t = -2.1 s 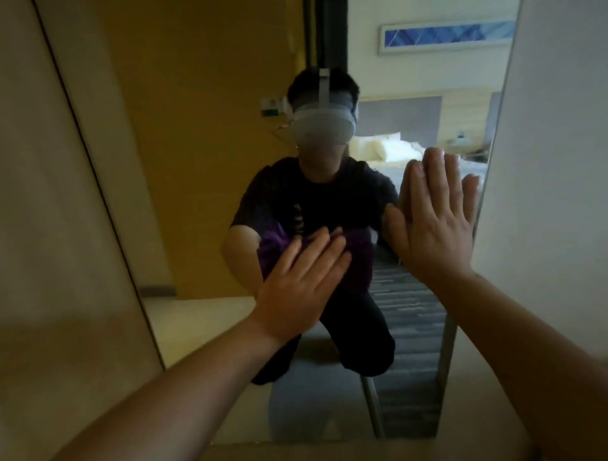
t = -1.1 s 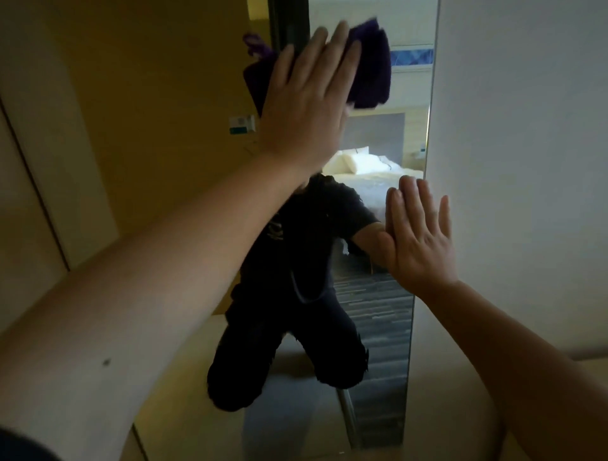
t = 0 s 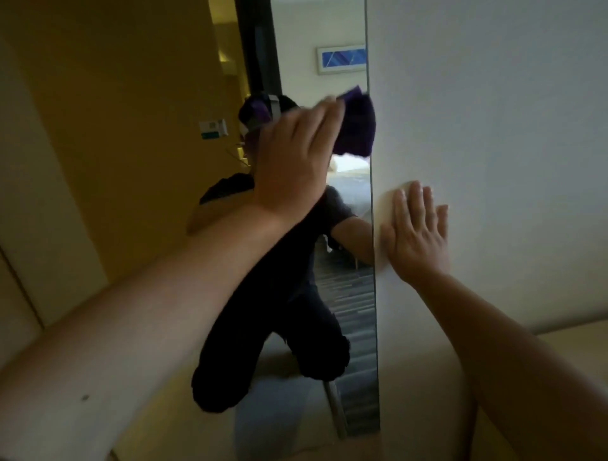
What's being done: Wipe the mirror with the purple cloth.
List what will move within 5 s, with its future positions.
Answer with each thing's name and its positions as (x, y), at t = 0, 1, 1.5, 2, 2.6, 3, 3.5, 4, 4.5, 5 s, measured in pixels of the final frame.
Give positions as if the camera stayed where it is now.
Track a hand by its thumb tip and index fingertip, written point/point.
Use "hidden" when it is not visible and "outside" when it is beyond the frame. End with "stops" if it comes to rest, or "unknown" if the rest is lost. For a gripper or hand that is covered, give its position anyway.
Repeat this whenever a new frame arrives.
purple cloth: (313, 128) (352, 334) (266, 356) (107, 395) (110, 359) outside (134, 376) (161, 332) outside (190, 400)
left hand: (320, 138)/(330, 103) (363, 346)/(376, 320) (273, 355)/(287, 336) (115, 396)/(131, 369) (129, 358)/(131, 342) outside/(185, 457) (141, 375)/(154, 357) (175, 334)/(181, 313) outside (198, 399)/(214, 380)
right hand: (386, 222)/(402, 190) (389, 222)/(403, 190) (330, 294)/(339, 252) (230, 384)/(234, 338) (206, 373)/(201, 339) (208, 372)/(204, 336) (244, 374)/(236, 332) (257, 353)/(252, 318) (256, 351)/(255, 318) (264, 362)/(258, 320)

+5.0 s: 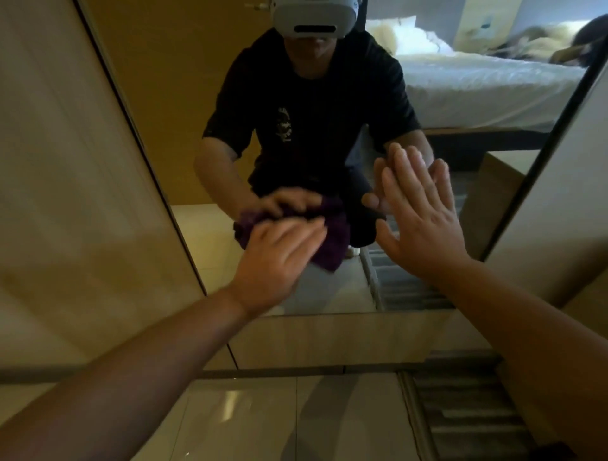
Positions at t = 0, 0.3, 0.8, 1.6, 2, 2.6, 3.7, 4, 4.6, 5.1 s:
purple cloth: (294, 240) (338, 114) (329, 284) (374, 157) (395, 219) (362, 309) (418, 303) (399, 312) (328, 298) (410, 248)
left hand: (301, 240)/(321, 224) (352, 119)/(373, 98) (331, 291)/(353, 276) (387, 158)/(407, 137) (409, 236)/(431, 213) (368, 318)/(386, 309) (423, 310)/(442, 299) (402, 325)/(422, 315) (329, 303)/(354, 288) (414, 260)/(441, 244)
right hand: (379, 214)/(388, 160) (426, 191)/(456, 139) (431, 183)/(461, 141) (461, 210)/(495, 165) (456, 206)/(498, 168) (463, 204)/(490, 167) (522, 195)/(552, 165) (519, 197)/(548, 164) (536, 201)/(562, 170) (507, 206)/(529, 169)

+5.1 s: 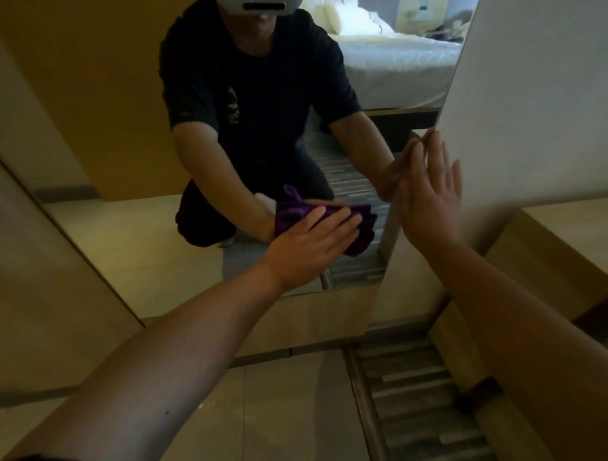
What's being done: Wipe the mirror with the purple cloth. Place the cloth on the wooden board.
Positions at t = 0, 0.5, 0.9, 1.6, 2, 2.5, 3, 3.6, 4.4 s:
purple cloth: (325, 228) (219, 309) (122, 311) (179, 320) (271, 315) (215, 299) hidden hidden hidden
left hand: (330, 240)/(353, 222) (220, 322)/(247, 305) (120, 328)/(111, 307) (167, 319)/(165, 317) (263, 309)/(264, 305) (263, 274)/(272, 265) unknown
right hand: (406, 180)/(422, 144) (404, 180)/(422, 143) (328, 217)/(339, 168) (297, 226)/(287, 183) (305, 229)/(289, 188) (295, 227)/(269, 169) unknown

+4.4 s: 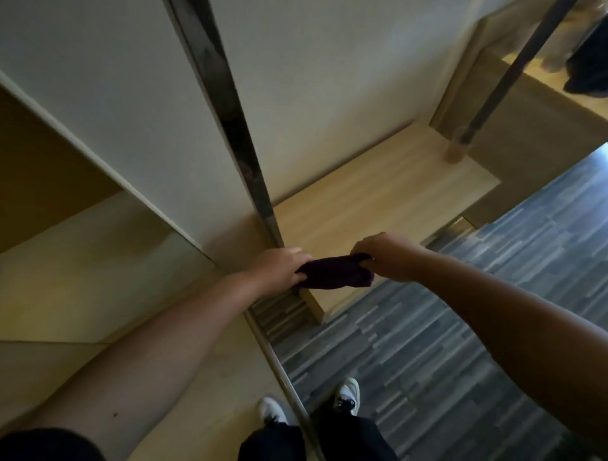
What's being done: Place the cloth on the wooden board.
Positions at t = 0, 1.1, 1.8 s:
purple cloth: (333, 272) (328, 278) (326, 283)
left hand: (307, 272)/(315, 265) (296, 304)/(308, 288) (308, 294)/(313, 278)
right hand: (362, 260)/(352, 260) (359, 307)/(347, 291) (339, 296)/(336, 287)

